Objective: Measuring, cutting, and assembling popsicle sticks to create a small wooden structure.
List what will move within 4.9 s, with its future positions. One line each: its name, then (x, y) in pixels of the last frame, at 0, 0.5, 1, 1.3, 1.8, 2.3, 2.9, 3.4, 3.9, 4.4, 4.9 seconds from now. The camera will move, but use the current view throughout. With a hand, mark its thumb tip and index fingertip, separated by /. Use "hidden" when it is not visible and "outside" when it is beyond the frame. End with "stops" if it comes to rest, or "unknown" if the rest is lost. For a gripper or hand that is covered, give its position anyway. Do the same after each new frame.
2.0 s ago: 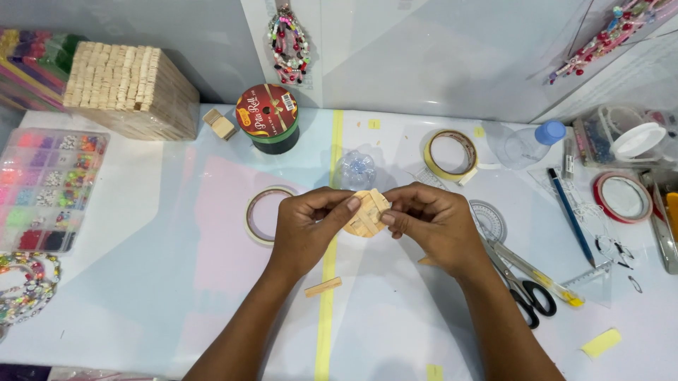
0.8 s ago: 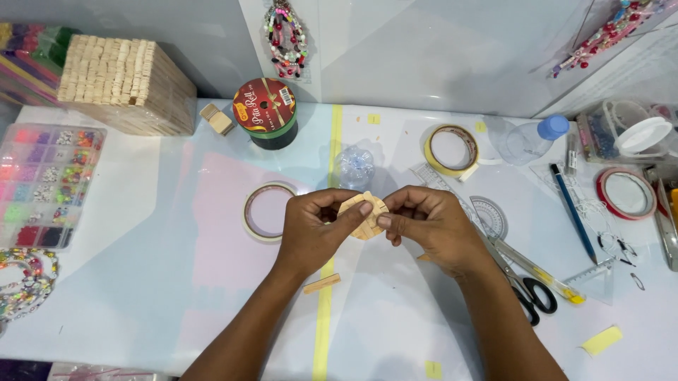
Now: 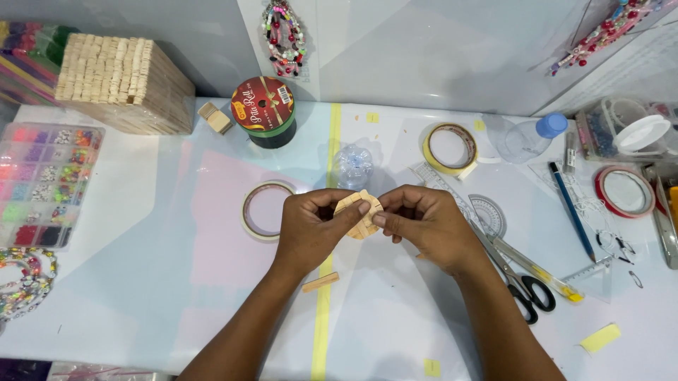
round popsicle-stick disc: (359, 215) (359, 214) (359, 215) (358, 215) (360, 213) (358, 214) (359, 211) (358, 213) (376, 240) (383, 231) (383, 232)
short popsicle stick piece: (371, 203) (372, 203) (374, 203) (373, 199) (375, 197) (371, 199) (375, 197) (374, 198) (490, 146) (408, 225) (402, 224)
left hand: (368, 204)/(365, 199) (349, 193)/(359, 197) (346, 194)/(357, 196) (342, 193)/(353, 195) (346, 191)/(358, 195) (342, 184)/(365, 191) (369, 207)/(368, 196) (365, 210)/(362, 208) (389, 245)/(392, 220) (398, 235)/(395, 225) (399, 236)/(396, 226)
right hand: (381, 221)/(379, 210) (382, 221)/(376, 213) (386, 221)/(377, 215) (387, 215)/(378, 206) (385, 212)/(378, 205) (382, 213)/(376, 206) (384, 210)/(378, 203) (385, 212)/(377, 207) (493, 164)/(489, 166) (421, 240)/(419, 235) (416, 237)/(414, 230)

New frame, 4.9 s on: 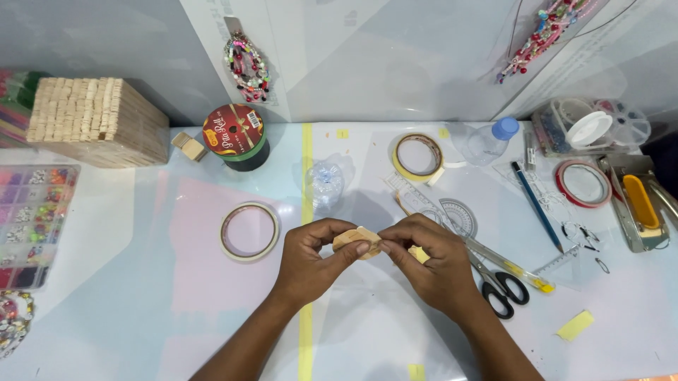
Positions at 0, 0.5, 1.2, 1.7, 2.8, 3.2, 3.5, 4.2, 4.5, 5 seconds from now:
round popsicle-stick disc: (357, 243) (353, 245) (356, 258) (360, 262) (351, 263) stops
short popsicle stick piece: (369, 234) (364, 235) (368, 248) (369, 252) (346, 226) (247, 180) (197, 169) (330, 204) (342, 209) (361, 217)
white tape roll: (249, 231) (249, 231) (249, 231) (249, 231) (249, 231) (249, 231) (242, 233) (393, 222) (376, 232) (365, 210)
left hand: (366, 246)/(363, 237) (368, 243)/(365, 238) (371, 253)/(372, 249) (370, 271)/(374, 263) (336, 219)/(344, 208) (221, 191)/(238, 174) (169, 185)/(172, 163) (313, 213)/(324, 200) (360, 243)/(363, 228) (355, 228)/(355, 215)
right hand: (382, 245)/(380, 238) (377, 247)/(373, 235) (380, 254)/(377, 246) (388, 254)/(384, 256) (416, 219)/(414, 212) (358, 272)/(351, 265) (270, 262)/(259, 251) (417, 191)/(398, 186) (390, 203)/(371, 203) (363, 238)/(364, 225)

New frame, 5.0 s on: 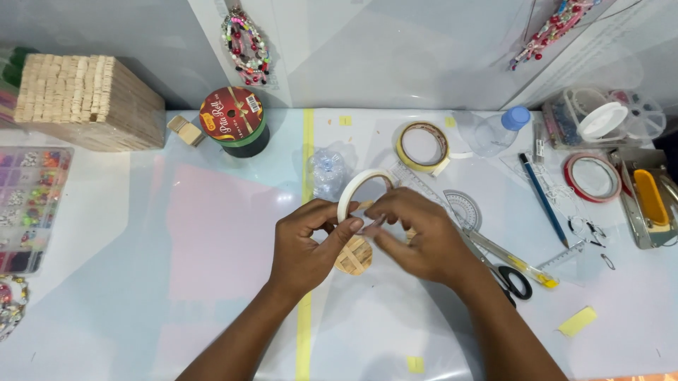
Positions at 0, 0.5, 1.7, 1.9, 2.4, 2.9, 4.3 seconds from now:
round popsicle-stick disc: (353, 255) (353, 255) (353, 255) (353, 255) (353, 255) (346, 259) (365, 236)
short popsicle stick piece: (362, 207) (341, 221) (285, 233) stops
white tape roll: (367, 200) (385, 189) (410, 204) stops
clear plastic bottle bottom: (328, 169) (328, 169) (355, 250) (356, 251) (353, 252) (416, 212) (440, 191)
left hand: (357, 219)/(356, 206) (330, 197)/(337, 219) (283, 205)/(278, 193) (286, 205)/(279, 194) (296, 207)/(306, 194) (326, 272)/(336, 232) (358, 254)/(358, 242)
right hand: (365, 229)/(366, 216) (376, 220)/(380, 218) (346, 277)/(329, 229) (344, 282)/(330, 228) (361, 272)/(354, 205) (406, 229)/(417, 182) (429, 204)/(440, 155)

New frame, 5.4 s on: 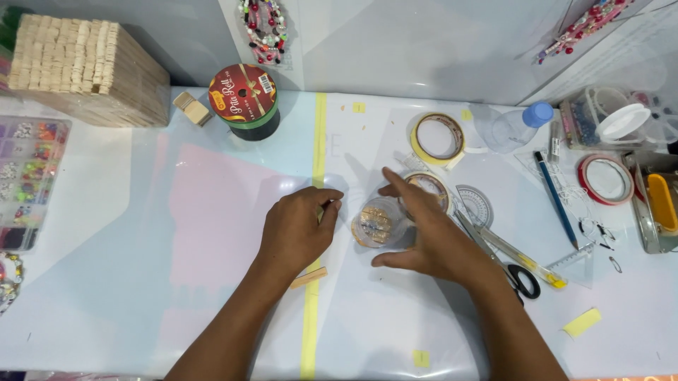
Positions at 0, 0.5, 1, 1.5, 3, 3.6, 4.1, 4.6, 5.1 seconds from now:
round popsicle-stick disc: (371, 228) (371, 228) (371, 228) (375, 221) (378, 202) (375, 200) (370, 200) (368, 200) (337, 181)
clear plastic bottle bottom: (379, 222) (378, 220) (380, 222) (421, 201) (391, 213) (392, 215) (387, 212) (386, 212) (407, 209)
left hand: (331, 202)/(336, 195) (342, 243)/(359, 173) (361, 246)/(371, 170) (360, 236)/(371, 170) (373, 210)/(383, 190) (379, 218)/(381, 187) (357, 200)/(371, 180) (352, 207)/(371, 188) (336, 184)/(337, 174)
right hand: (378, 268)/(388, 172) (410, 246)/(410, 166) (384, 256)/(384, 177) (414, 233)/(436, 150) (381, 235)/(404, 176) (382, 231)/(406, 172) (380, 232)/(405, 172) (381, 231)/(409, 169) (398, 249)/(410, 167)

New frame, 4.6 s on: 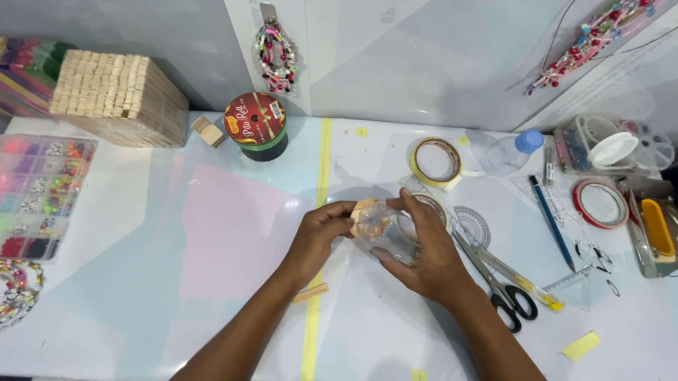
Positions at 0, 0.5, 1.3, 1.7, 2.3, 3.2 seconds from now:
round popsicle-stick disc: (369, 218) (339, 200) stops
clear plastic bottle bottom: (385, 230) (405, 227) (366, 280) stops
yellow utility knife: (519, 278) (519, 278) (519, 278) (519, 278) (520, 262) (518, 259)
left hand: (353, 224)/(371, 207) (338, 202)/(339, 193) (342, 205)/(339, 214) (342, 202)/(344, 213) (317, 192)/(333, 199) (320, 191)/(339, 196)
right hand: (379, 248)/(406, 190) (396, 266)/(407, 188) (477, 224)/(480, 212) (497, 294)/(493, 264) (512, 275)/(510, 263) (477, 263)/(482, 251)

